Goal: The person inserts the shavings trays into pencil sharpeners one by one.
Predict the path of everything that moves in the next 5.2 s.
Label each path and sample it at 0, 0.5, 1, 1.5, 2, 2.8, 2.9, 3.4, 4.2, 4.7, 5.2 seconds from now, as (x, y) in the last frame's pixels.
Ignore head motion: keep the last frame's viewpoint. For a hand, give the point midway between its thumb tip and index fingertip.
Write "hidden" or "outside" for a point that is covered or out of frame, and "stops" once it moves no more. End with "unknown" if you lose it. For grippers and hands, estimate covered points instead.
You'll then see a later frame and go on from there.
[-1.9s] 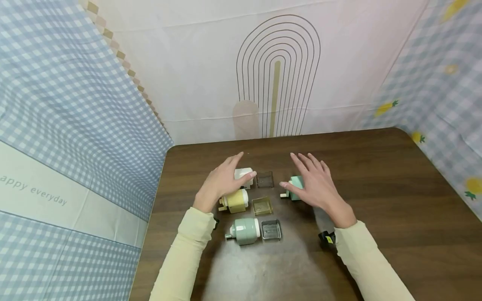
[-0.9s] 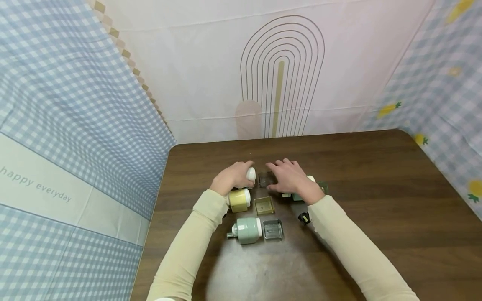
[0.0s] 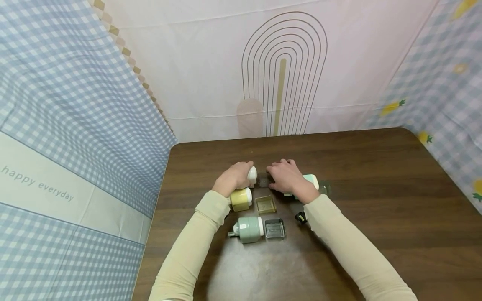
left hand: (255, 173) (255, 173) (255, 173) (255, 174) (256, 173) (255, 174) (255, 174) (255, 174) (255, 174) (257, 168) (260, 156)
right hand: (270, 178) (265, 179) (263, 178) (265, 177) (261, 175) (259, 174) (259, 174) (257, 174) (254, 174) (260, 168) (264, 161)

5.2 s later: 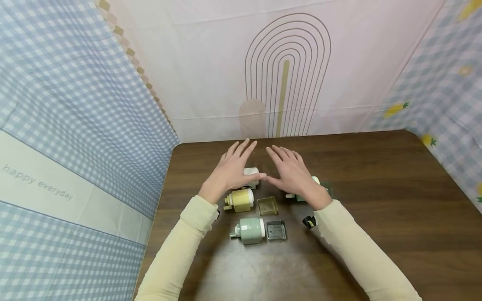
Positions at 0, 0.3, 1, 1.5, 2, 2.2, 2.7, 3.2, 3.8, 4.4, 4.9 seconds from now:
yellow transparent shavings tray: (267, 206) (267, 206) (267, 206) (267, 206) (267, 206) (267, 206) (267, 205) (266, 205) (261, 202) stops

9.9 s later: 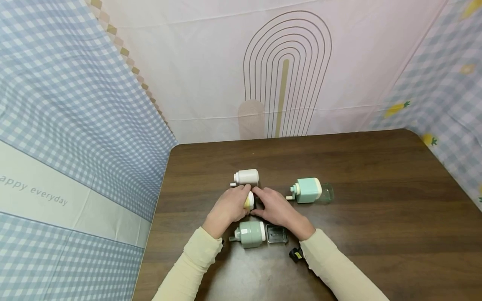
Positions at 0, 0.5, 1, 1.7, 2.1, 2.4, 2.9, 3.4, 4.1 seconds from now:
left hand: (251, 202) (252, 204) (258, 189) (263, 173) (266, 175) (267, 179) (274, 190) (275, 208) (269, 234)
right hand: (252, 201) (253, 202) (261, 194) (273, 177) (279, 177) (281, 180) (282, 193) (279, 210) (279, 231)

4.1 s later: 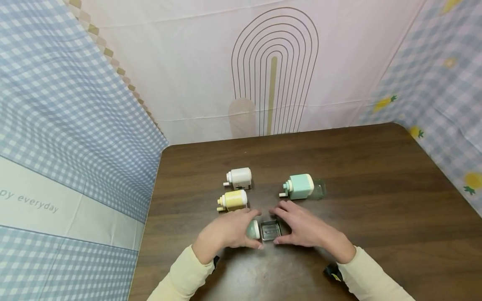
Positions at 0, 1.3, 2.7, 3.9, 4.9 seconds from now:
left hand: (263, 230) (259, 233) (256, 233) (258, 233) (268, 183)
right hand: (273, 227) (263, 233) (262, 234) (259, 235) (276, 184)

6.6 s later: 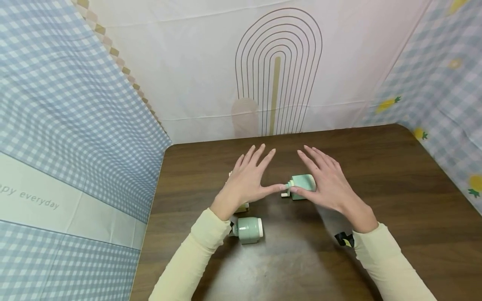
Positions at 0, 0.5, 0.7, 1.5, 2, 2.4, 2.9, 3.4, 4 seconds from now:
right hand: (297, 170) (312, 176) (317, 180) (323, 188) (319, 189) (316, 189) (315, 190) (313, 193) (309, 189)

